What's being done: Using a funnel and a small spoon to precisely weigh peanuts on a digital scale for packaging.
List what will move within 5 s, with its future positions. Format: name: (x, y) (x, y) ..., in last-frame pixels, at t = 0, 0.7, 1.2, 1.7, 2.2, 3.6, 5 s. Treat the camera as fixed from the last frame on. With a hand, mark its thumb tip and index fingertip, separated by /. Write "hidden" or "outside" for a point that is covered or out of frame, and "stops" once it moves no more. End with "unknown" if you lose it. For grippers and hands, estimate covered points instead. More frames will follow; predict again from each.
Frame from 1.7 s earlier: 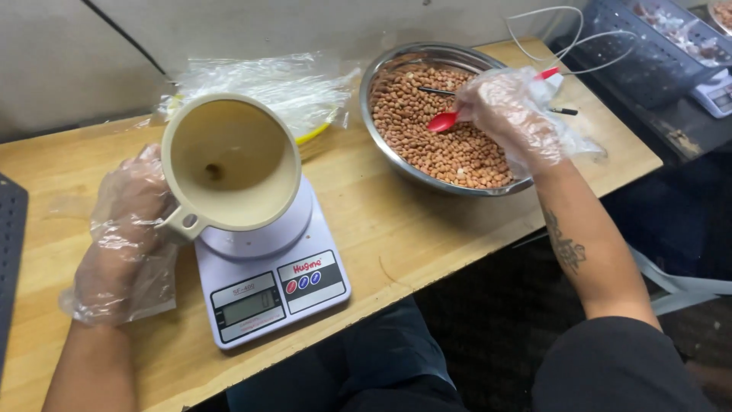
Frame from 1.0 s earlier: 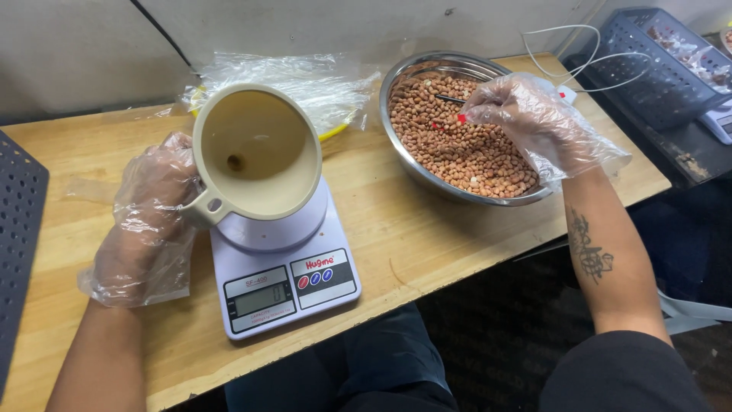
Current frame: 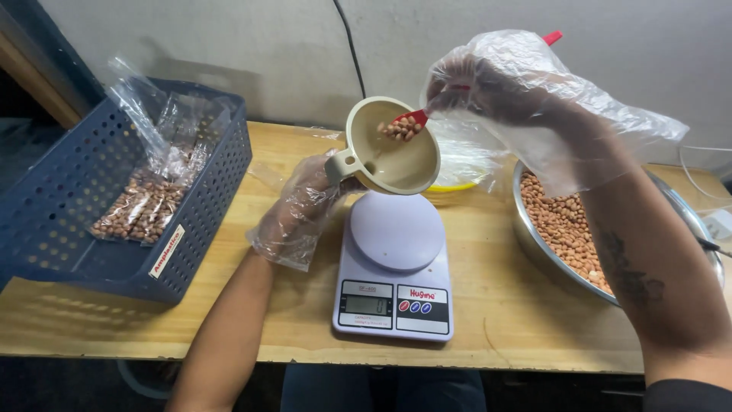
cream plastic funnel: (391, 147) (387, 142) (362, 28) (385, 74) (387, 143) (386, 139) (581, 196)
red plastic spoon: (440, 104) (444, 75) (503, 61) (517, 64) (427, 131) (438, 132) (715, 215)
narrow clear plastic bag: (272, 177) (271, 179) (343, 152) (338, 150) hidden hidden hidden
left hand: (347, 165)/(371, 163) (348, 157)/(380, 150) (358, 101)/(373, 84) (356, 119)/(339, 101) (351, 159)/(344, 152) (352, 150)/(369, 148) (520, 131)/(516, 133)
right hand: (428, 116)/(432, 114) (427, 71)/(449, 83) (505, 58)/(501, 61) (518, 64)/(515, 65) (415, 127)/(416, 138) (418, 144)/(406, 141) (698, 214)/(712, 195)

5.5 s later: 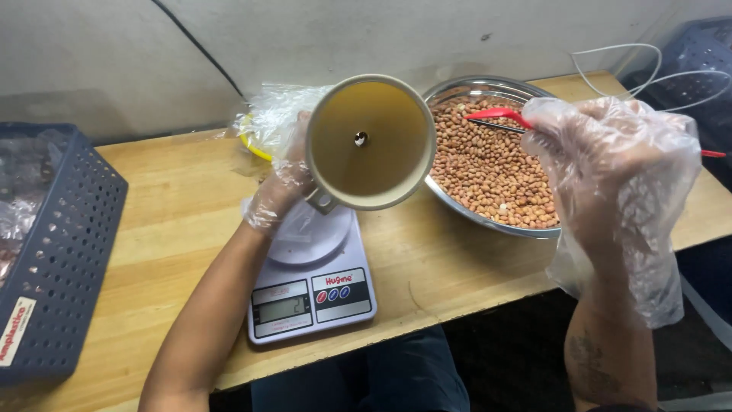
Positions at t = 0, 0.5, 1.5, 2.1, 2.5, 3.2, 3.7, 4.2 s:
cream plastic funnel: (368, 143) (380, 148) (375, 139) (225, 63) (98, 26) (240, 105) (261, 155) (269, 163)
red plastic spoon: (538, 124) (534, 131) (513, 155) (513, 155) (513, 155) (513, 155) (501, 159) (531, 138)
thin black stick: (508, 128) (508, 128) (433, 123) (514, 66) (494, 118) (505, 118) (498, 129) (498, 129)
narrow clear plastic bag: (247, 167) (256, 175) (245, 176) (212, 177) (176, 178) (178, 206) hidden hidden
left hand: (335, 130)/(343, 127) (325, 151)/(331, 149) (332, 157)/(330, 157) (185, 135)/(213, 129) (155, 97)/(186, 89) (174, 115)/(176, 127) (217, 170)/(210, 187) (219, 181)/(216, 192)
right hand: (507, 123)/(535, 112) (578, 127)/(554, 108) (523, 99)/(473, 78) (553, 80)/(552, 73) (520, 120)/(518, 117) (535, 120)/(536, 117) (505, 165)/(503, 159) (522, 136)/(517, 140)

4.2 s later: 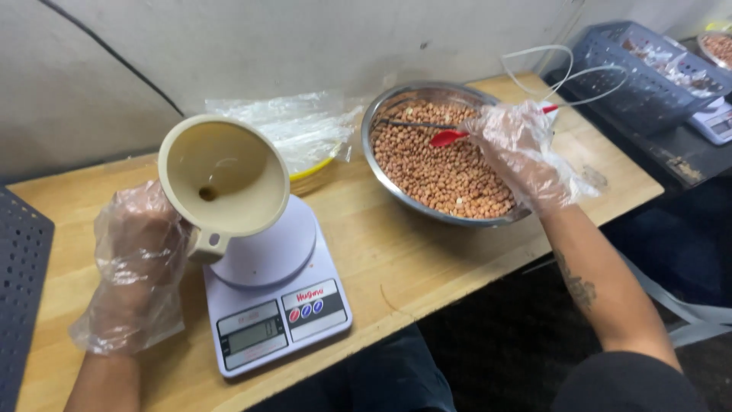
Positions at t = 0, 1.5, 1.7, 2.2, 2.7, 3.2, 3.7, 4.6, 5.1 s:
cream plastic funnel: (223, 179) (221, 158) (221, 161) outside outside (170, 138) (215, 165) (214, 166) (180, 173)
red plastic spoon: (475, 130) (241, 79) (228, 89) (424, 68) (442, 75) (459, 143) (461, 163) (324, 112) (242, 97)
narrow clear plastic bag: hidden (117, 166) (116, 168) (66, 225) (64, 177) hidden hidden (113, 198) (52, 185)
left hand: (170, 203)/(168, 214) (181, 198)/(173, 193) (177, 201)/(172, 195) (57, 113)/outside (25, 91)/outside (160, 177)/(161, 175) (182, 217)/(185, 205) (199, 199)/(196, 207) (138, 216)/(169, 198)
right hand: (467, 130)/(463, 133) (222, 99)/(244, 94) (223, 79)/(211, 89) (426, 69)/(416, 64) (448, 83)/(437, 69) (458, 149)/(456, 144) (460, 166)/(454, 159) (317, 124)/(322, 113) (218, 85)/(230, 93)

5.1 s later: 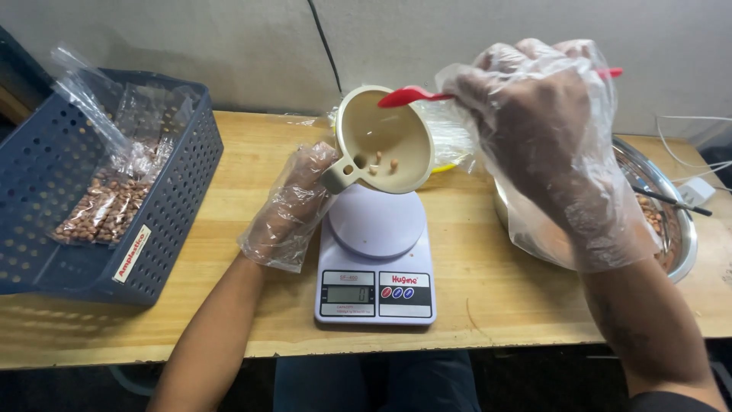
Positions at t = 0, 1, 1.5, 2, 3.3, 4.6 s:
cream plastic funnel: (383, 141) outside (342, 5) (374, 120) (406, 175) (381, 150)
red plastic spoon: (457, 94) (553, 29) (550, 43) (562, 113) (651, 197) (435, 116)
narrow clear plastic bag: (300, 121) (293, 131) (286, 138) hidden (310, 160) (284, 146)
left hand: (344, 164)/(363, 158) (317, 42)/(307, 23) (286, 63)/(283, 22) (330, 122)/(324, 134) (362, 192)/(356, 190) (322, 180)/(343, 165)
right hand: (446, 79)/(451, 88) (560, 44)/(547, 19) (557, 55)/(546, 33) (558, 118)/(562, 110) (634, 196)/(634, 197) (431, 112)/(440, 127)

